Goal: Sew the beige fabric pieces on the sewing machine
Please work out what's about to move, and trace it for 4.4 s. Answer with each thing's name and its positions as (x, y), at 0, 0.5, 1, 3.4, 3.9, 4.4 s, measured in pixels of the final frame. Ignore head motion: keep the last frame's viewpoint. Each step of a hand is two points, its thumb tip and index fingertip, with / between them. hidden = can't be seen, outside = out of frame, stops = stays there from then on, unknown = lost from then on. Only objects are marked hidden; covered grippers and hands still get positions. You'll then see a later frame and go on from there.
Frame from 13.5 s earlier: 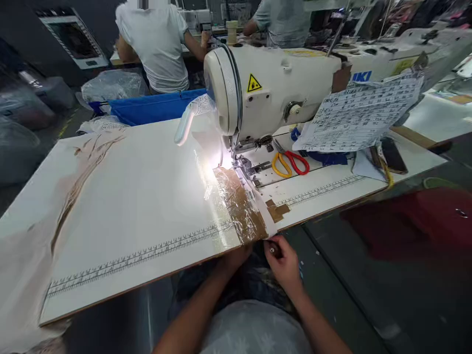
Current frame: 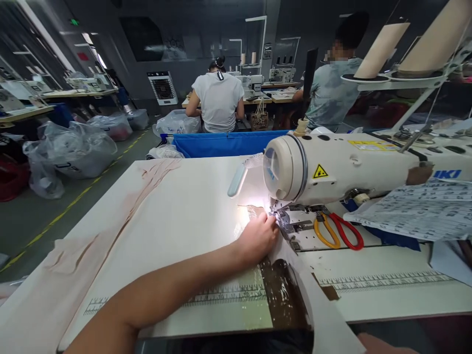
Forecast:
wooden-handled awl: hidden (307, 272) (293, 244) hidden hidden hidden
beige fabric piece: (306, 285) (295, 284) (282, 268) (301, 284) (288, 284) (295, 298)
left hand: (270, 235)/(271, 235) (270, 218)/(267, 224) (278, 217)/(270, 223) (274, 239)/(285, 232) (267, 235)/(282, 230) (271, 232)/(281, 228)

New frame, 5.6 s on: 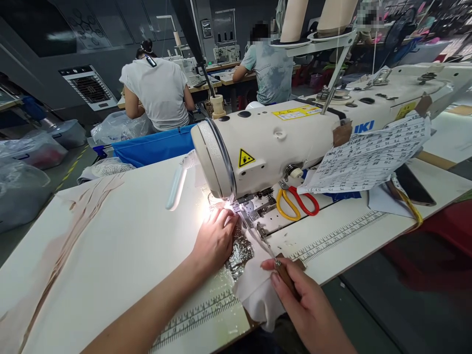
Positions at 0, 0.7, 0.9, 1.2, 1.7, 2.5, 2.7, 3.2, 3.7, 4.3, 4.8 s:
wooden-handled awl: (281, 268) (294, 268) (283, 263) (278, 259) (268, 260) (270, 246) (256, 234) (251, 230) (250, 227) (297, 303) (297, 297)
beige fabric piece: (257, 281) (262, 282) (257, 279) (254, 275) (247, 271) (246, 262) (240, 255) (239, 255) (239, 254) (261, 286) (259, 280)
left hand: (231, 224)/(241, 218) (233, 230)/(243, 226) (231, 228)/(242, 221) (232, 231)/(243, 225) (231, 228)/(240, 219) (232, 213)/(233, 221) (234, 212)/(234, 220) (235, 213)/(235, 219) (234, 215)/(234, 220) (235, 233)/(246, 225) (232, 241)/(244, 224)
right hand: (273, 272)/(262, 269) (283, 275)/(272, 266) (275, 268)/(264, 262) (271, 266)/(260, 261) (267, 267)/(256, 261) (272, 253)/(264, 241) (264, 241)/(254, 235) (259, 235)/(251, 237) (259, 235)/(251, 234) (297, 307)/(287, 298) (303, 303)/(288, 291)

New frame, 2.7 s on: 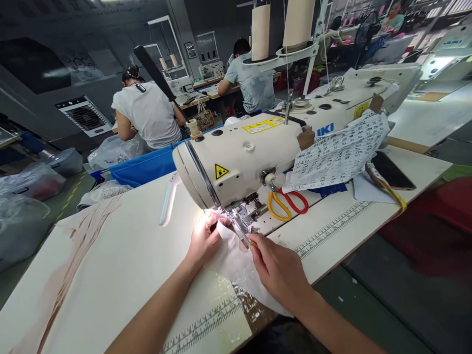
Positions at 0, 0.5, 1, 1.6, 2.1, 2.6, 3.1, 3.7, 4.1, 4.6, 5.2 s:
wooden-handled awl: (249, 239) (244, 236) (244, 233) (293, 302) (293, 296) (285, 286) (280, 285) (269, 278) (259, 268) (260, 273) (281, 273)
beige fabric piece: (236, 262) (235, 261) (235, 261) (258, 290) (256, 284) (257, 284) (258, 289) (251, 282) (244, 270) (246, 265) (217, 225)
long beige elastic strip: (260, 260) (260, 260) (260, 260) (260, 260) (260, 260) (260, 260) (260, 260) (260, 260) (260, 260) (260, 260) (271, 285)
left hand: (227, 220)/(228, 228) (228, 221)/(229, 227) (227, 223)/(229, 228) (230, 241)/(240, 232) (227, 249)/(238, 230) (235, 248)/(238, 230) (242, 262)/(244, 239) (237, 258)/(240, 235) (229, 244)/(235, 228) (240, 256)/(241, 236) (241, 255)/(243, 236)
right hand: (256, 245)/(248, 240) (251, 240)/(246, 242) (252, 240)/(245, 240) (294, 306)/(283, 298) (299, 302)/(284, 291) (296, 292)/(279, 281) (291, 292)/(275, 281) (278, 282)/(264, 273) (268, 272)/(255, 266) (269, 277)/(255, 270) (284, 279)/(272, 271)

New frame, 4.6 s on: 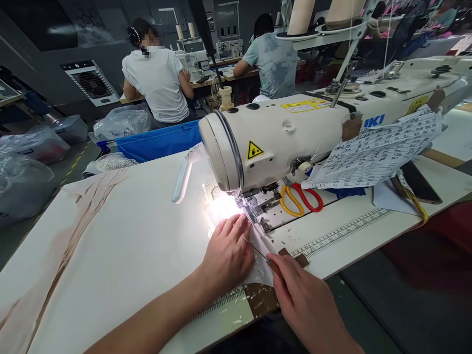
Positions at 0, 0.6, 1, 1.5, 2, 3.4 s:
wooden-handled awl: (271, 264) (292, 267) (293, 267) (292, 265) (283, 270) (265, 258)
beige fabric piece: (255, 254) (227, 210) (225, 208) (221, 207) (215, 197) (214, 191)
long beige elastic strip: (268, 245) (281, 277) (281, 278) (279, 280) (261, 264) (240, 242)
left hand: (249, 244)/(251, 225) (251, 244)/(253, 226) (250, 245)/(253, 227) (250, 246)/(250, 226) (244, 234)/(245, 221) (238, 228)/(242, 223)
right hand: (280, 269)/(265, 260) (295, 273)/(282, 263) (297, 273)/(284, 264) (291, 272)/(282, 259) (277, 272)/(265, 259) (260, 251)/(250, 240)

